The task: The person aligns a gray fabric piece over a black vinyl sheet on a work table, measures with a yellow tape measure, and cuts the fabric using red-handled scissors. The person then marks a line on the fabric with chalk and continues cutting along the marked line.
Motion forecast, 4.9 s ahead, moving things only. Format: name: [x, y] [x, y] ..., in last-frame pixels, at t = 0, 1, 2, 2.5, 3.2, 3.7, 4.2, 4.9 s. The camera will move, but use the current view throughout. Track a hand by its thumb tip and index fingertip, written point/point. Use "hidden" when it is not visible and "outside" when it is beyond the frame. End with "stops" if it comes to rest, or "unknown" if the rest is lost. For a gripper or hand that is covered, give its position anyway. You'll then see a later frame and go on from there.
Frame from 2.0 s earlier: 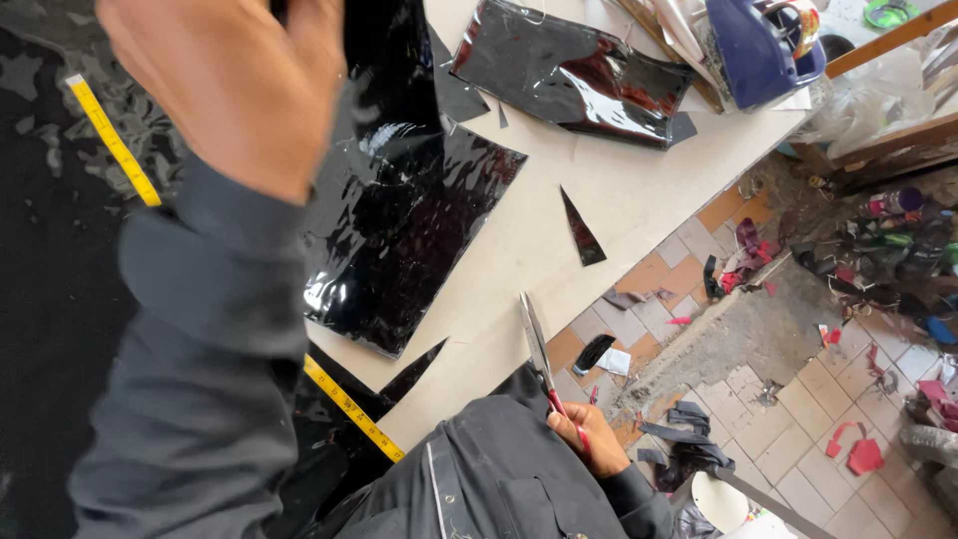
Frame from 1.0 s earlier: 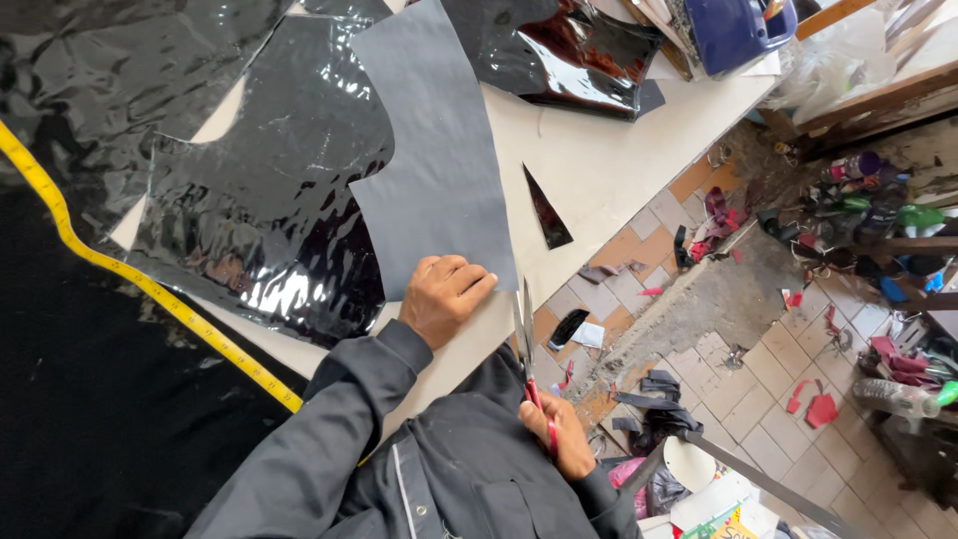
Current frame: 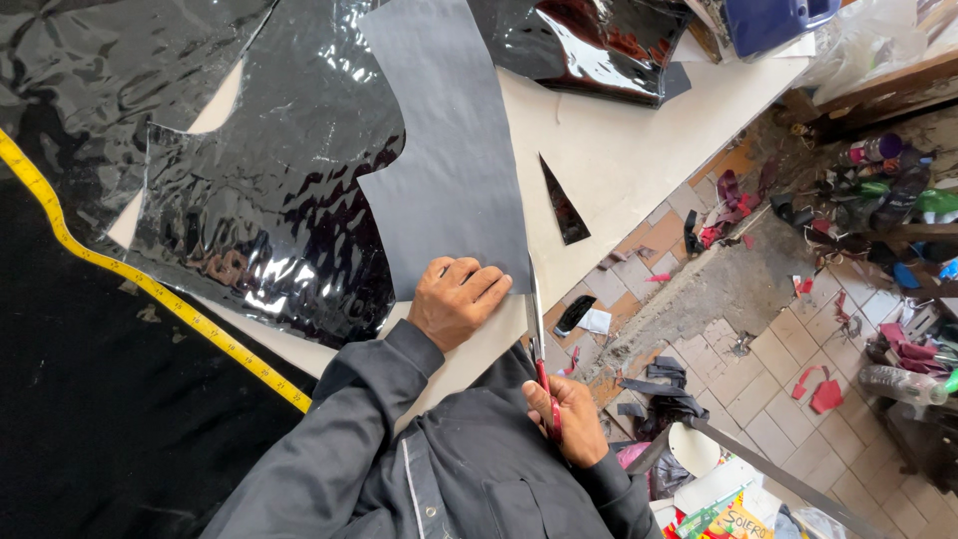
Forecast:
red-handled scissors: [540, 352] [536, 328] [533, 290] [534, 281] [533, 265] [595, 177] [499, 217] [499, 217]
gray-backed vinyl side panel: [454, 157] [455, 146] [447, 132] [449, 133] [446, 124] [428, 179] [260, 247] [219, 275]
left hand: [493, 290]/[504, 276] [495, 291]/[506, 279] [496, 300]/[506, 284] [500, 301]/[503, 291] [500, 298]/[504, 287] [463, 301]/[474, 289] [308, 329]/[292, 300] [277, 409]/[269, 408]
right hand: [528, 384]/[533, 409] [521, 356]/[522, 379] [516, 309]/[517, 337] [521, 295]/[517, 327] [522, 290]/[520, 320] [588, 217]/[623, 210] [527, 101]/[525, 90] [370, 218]/[313, 203]

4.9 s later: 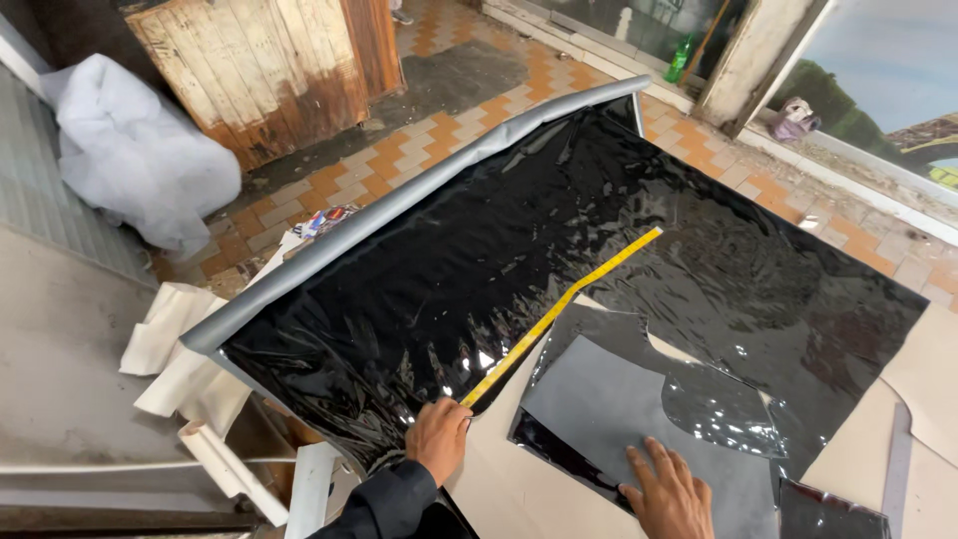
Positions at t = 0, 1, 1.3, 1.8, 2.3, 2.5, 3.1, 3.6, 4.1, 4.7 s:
gray-backed vinyl side panel: [636, 419] [675, 423] [633, 451] [612, 429] [636, 415] stops
gray-backed vinyl center panel: [831, 517] [831, 517] [831, 517] [831, 517] [831, 517] [831, 517] outside outside outside [632, 403]
glossy black vinyl bodice piece: [659, 367] [619, 450] [585, 495] [572, 476] [611, 473] stops
yellow tape measure: [557, 308] [557, 308] [557, 308] [557, 308] [557, 308] [560, 314] [512, 258] [537, 267] stops
left hand: [469, 420]/[468, 413] [558, 449]/[544, 448] [476, 464]/[490, 420] [449, 432]/[465, 401] [433, 493]/[425, 459] [419, 483]/[415, 467] [457, 346]/[448, 338] [564, 356]/[572, 331] [578, 455]/[581, 416] [497, 394]/[504, 378]
right hand: [624, 490]/[626, 442] [665, 484]/[663, 453] [610, 528]/[611, 485] [574, 488]/[573, 445] [578, 481]/[602, 447] [574, 476]/[603, 442] outside outside outside [736, 526]/[741, 509]

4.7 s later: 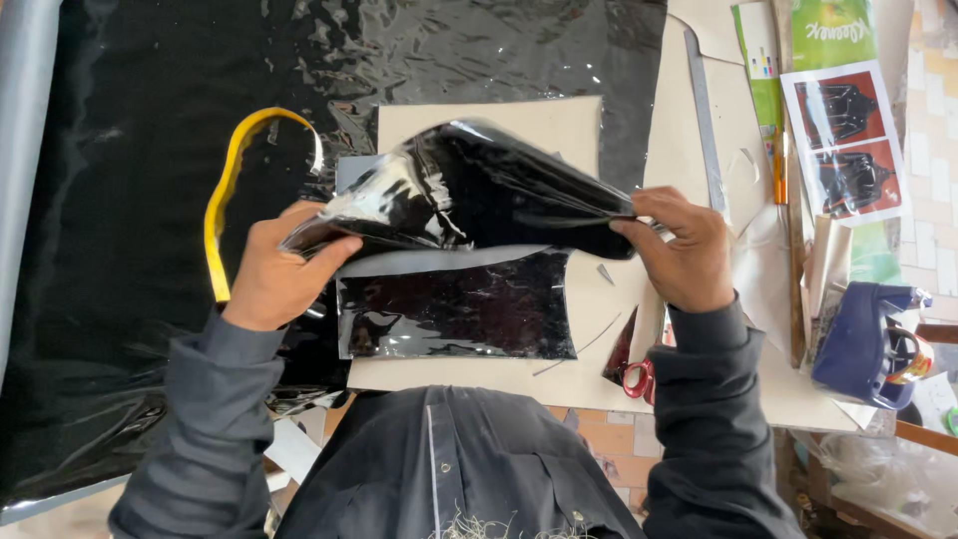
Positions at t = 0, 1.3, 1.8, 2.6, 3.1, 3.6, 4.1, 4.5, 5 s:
gray-backed vinyl side panel: [419, 260] [444, 193] [467, 173] [485, 172] [485, 172] [485, 172] [481, 162] [486, 156] [501, 164]
gray-backed vinyl center panel: [464, 192] [441, 301] [446, 300] [455, 303] [457, 308] [465, 300] stops
left hand: [349, 253]/[345, 232] [337, 330]/[321, 317] [329, 343]/[312, 329] [337, 347]/[316, 335] [334, 352]/[314, 338] [324, 235]/[300, 244] [402, 196]/[382, 204] [406, 192]/[356, 131] [386, 183]/[380, 157]
right hand: [630, 228]/[629, 211] [502, 197]/[535, 151] [564, 159]/[580, 129] [548, 320]/[551, 274] [548, 318]/[552, 272] [612, 206]/[620, 191] [591, 154]/[604, 152] [604, 145]/[605, 127] [651, 176]/[666, 132]

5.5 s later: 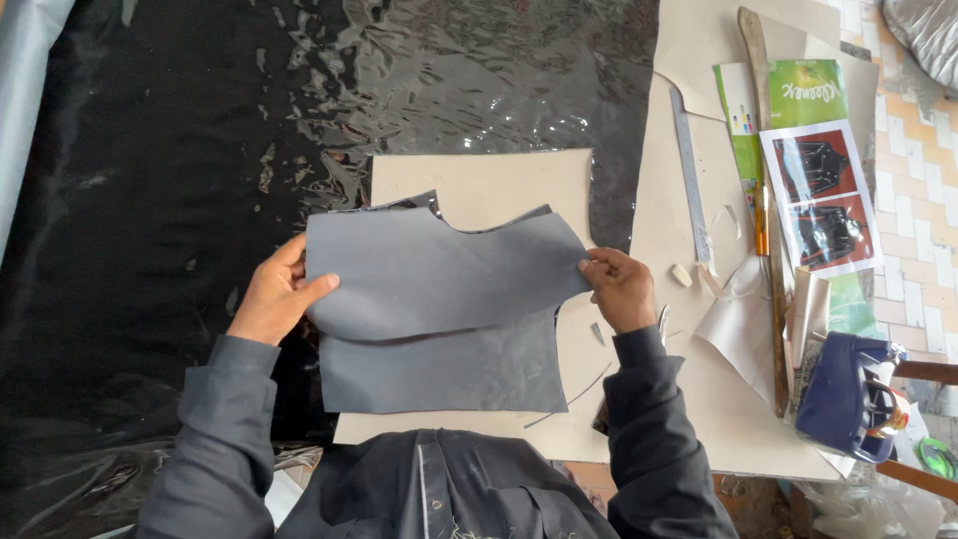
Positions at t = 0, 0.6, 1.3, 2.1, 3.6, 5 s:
left hand: [334, 282]/[327, 235] [338, 273]/[319, 255] [322, 286]/[304, 268] [324, 301]/[303, 274] [342, 364]/[303, 329] [350, 232]/[342, 214]
right hand: [583, 266]/[590, 259] [574, 269]/[585, 258] [603, 263]/[605, 255] [573, 292]/[588, 282] [580, 286]/[585, 288] [517, 298]/[533, 279]

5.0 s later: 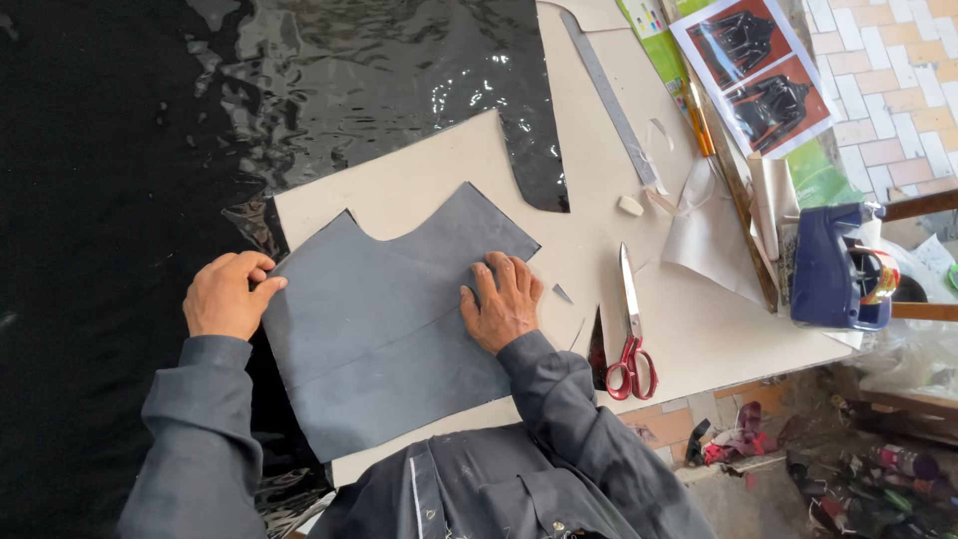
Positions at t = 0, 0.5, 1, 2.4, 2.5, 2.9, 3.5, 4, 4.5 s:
white tailor's chalk: [630, 205] [630, 205] [630, 205] [630, 205] [630, 205] [630, 205] [630, 205] [625, 213] [474, 318]
left hand: [280, 283]/[266, 269] [267, 265]/[262, 257] [267, 263]/[264, 263] [392, 334]/[386, 304] [407, 344]/[396, 309] [413, 351]/[400, 315] [413, 354]/[399, 315] [417, 361]/[402, 321] [415, 370]/[415, 334]
right hand: [466, 292]/[476, 268] [461, 294]/[472, 268] [461, 292]/[472, 267] [546, 307]/[542, 293] [532, 343]/[529, 321] [510, 367]/[514, 338] [511, 367]/[514, 338] [630, 222]/[631, 199] [483, 321]/[478, 311]

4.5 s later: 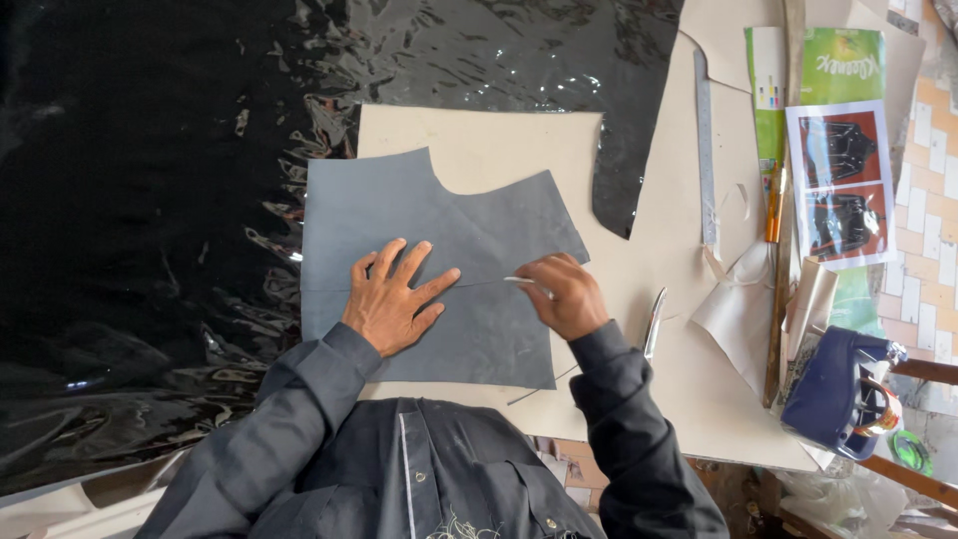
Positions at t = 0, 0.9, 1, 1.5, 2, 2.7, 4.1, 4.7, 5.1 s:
gray-backed vinyl side panel: [442, 232] [442, 232] [442, 232] [442, 232] [442, 232] [442, 232] [451, 206] [238, 129] [238, 129]
white tailor's chalk: [518, 280] [565, 264] [592, 253] [467, 271] [308, 290] [413, 283] [692, 331] stops
left hand: [438, 307]/[452, 274] [439, 310]/[451, 278] [440, 312]/[453, 279] [314, 269]/[319, 240] [336, 300]/[332, 268] [346, 299]/[344, 268] [386, 231]/[384, 226] [305, 263]/[295, 249] [367, 312]/[355, 296]
right hand: [523, 287]/[524, 275] [577, 266]/[566, 258] [602, 257]/[593, 248] [479, 275]/[482, 261] [343, 293]/[332, 282] [447, 284]/[440, 277] [627, 360]/[636, 346] [570, 302]/[564, 285] [544, 277]/[548, 260]

